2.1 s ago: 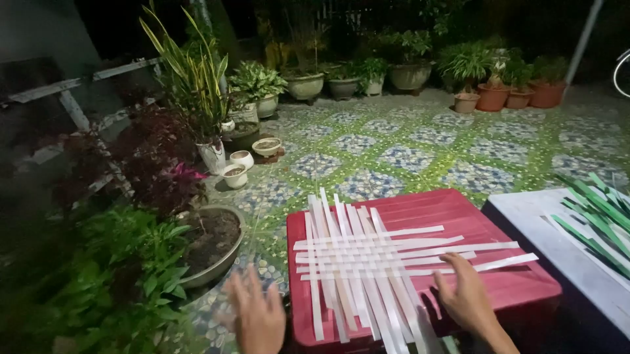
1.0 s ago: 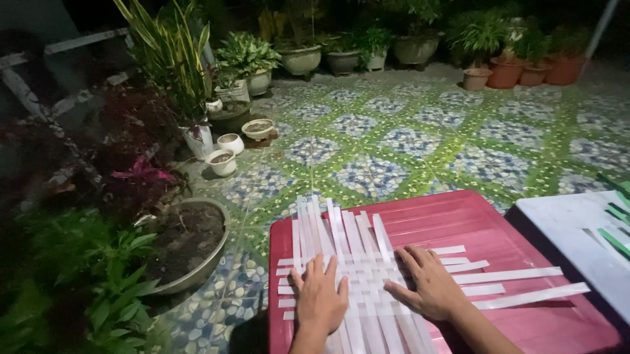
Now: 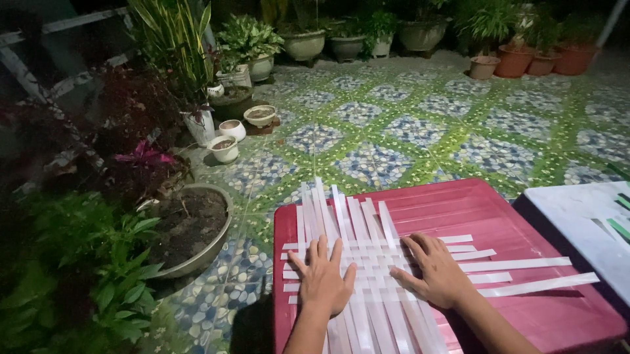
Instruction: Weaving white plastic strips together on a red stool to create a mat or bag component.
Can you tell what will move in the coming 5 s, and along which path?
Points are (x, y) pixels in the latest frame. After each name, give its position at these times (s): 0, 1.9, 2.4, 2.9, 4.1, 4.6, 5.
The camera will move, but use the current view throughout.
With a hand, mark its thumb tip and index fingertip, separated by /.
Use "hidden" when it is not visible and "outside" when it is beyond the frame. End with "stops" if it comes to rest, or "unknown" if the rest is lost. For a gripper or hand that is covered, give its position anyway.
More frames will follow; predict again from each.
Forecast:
woven mat of white plastic strips: (356, 269) (350, 277) (350, 277) (350, 277) (352, 287) stops

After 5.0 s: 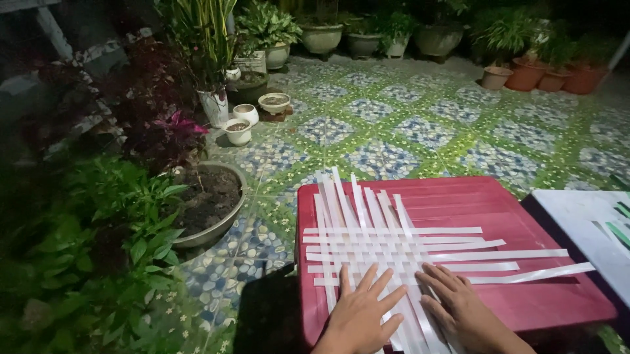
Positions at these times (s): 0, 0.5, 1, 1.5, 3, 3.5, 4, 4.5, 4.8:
left hand: (403, 316)/(406, 288) (404, 314)/(407, 288) (404, 312)/(404, 282) (400, 299)/(391, 269) (435, 334)/(430, 328) (425, 342)/(434, 329) (428, 339)/(447, 321) (434, 335)/(436, 331) (431, 335)/(428, 339)
right hand: (423, 300)/(415, 274) (422, 302)/(414, 274) (422, 301)/(417, 270) (434, 286)/(428, 265) (417, 282)/(406, 262) (395, 289)/(378, 276) (395, 286)/(376, 272) (401, 274)/(395, 265) (405, 272)/(391, 260)

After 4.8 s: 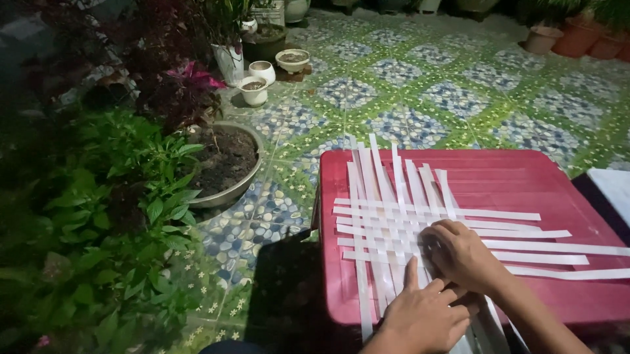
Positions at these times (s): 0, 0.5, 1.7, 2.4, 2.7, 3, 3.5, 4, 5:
left hand: (468, 320)/(460, 322) (463, 320)/(465, 319) (397, 228)/(369, 198) (394, 224)/(368, 196) (394, 224)/(368, 197) (393, 223)/(367, 197) (394, 222)/(367, 194) (392, 223)/(366, 196) (389, 220)/(365, 201)
right hand: (439, 250)/(423, 236) (422, 239)/(422, 235) (422, 228)/(434, 200) (414, 228)/(409, 190) (414, 228)/(410, 190) (412, 224)/(405, 196) (412, 215)/(412, 199) stops

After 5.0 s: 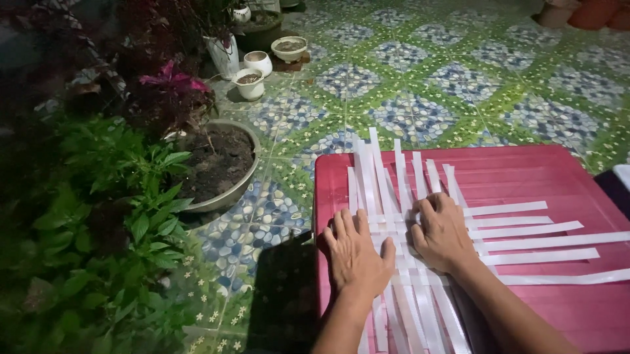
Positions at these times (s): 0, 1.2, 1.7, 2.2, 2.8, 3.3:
right hand: (415, 225)/(415, 213) (431, 217)/(440, 194) (445, 219)/(457, 212) (446, 219)/(461, 216) (443, 219)/(445, 212) (447, 220)/(447, 212)

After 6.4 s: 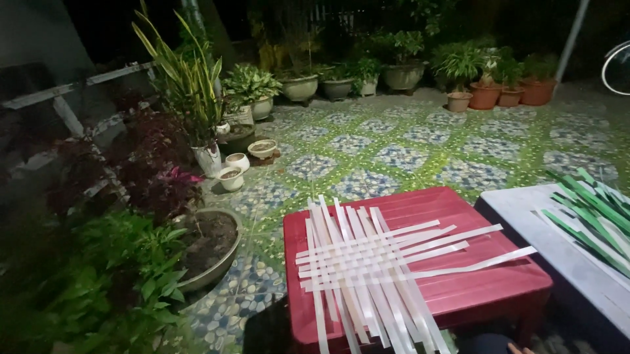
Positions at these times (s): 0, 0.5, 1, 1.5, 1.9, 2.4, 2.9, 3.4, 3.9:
woven mat of white plastic strips: (354, 262) (354, 262) (354, 262) (354, 262) (350, 262) (346, 256) (342, 251) (338, 259) (343, 266)
right hand: (519, 350)/(512, 323) outside outside (427, 277)/(417, 262) (421, 279)/(413, 258) (410, 271)/(408, 259) (378, 269)/(376, 266) (380, 277)/(372, 274) (378, 264)/(376, 263)

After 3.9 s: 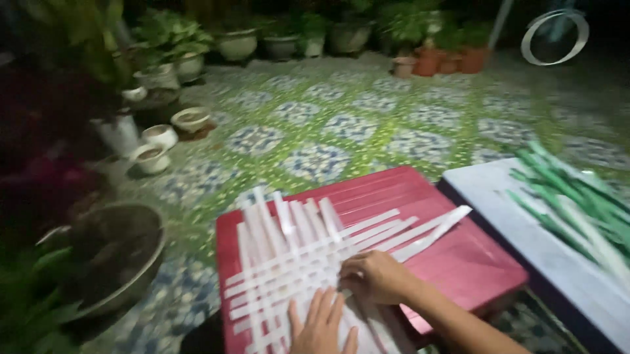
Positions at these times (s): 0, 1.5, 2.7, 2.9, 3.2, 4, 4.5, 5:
single white plastic strip: hidden (551, 246) hidden hidden (494, 351) (512, 344) outside outside
left hand: (356, 330)/(340, 295) (354, 325)/(342, 294) (368, 337)/(376, 318) (388, 345)/(380, 334) outside/(371, 319) (369, 347)/(371, 321) stops
right hand: (344, 279)/(341, 277) (592, 290)/(605, 309) unknown

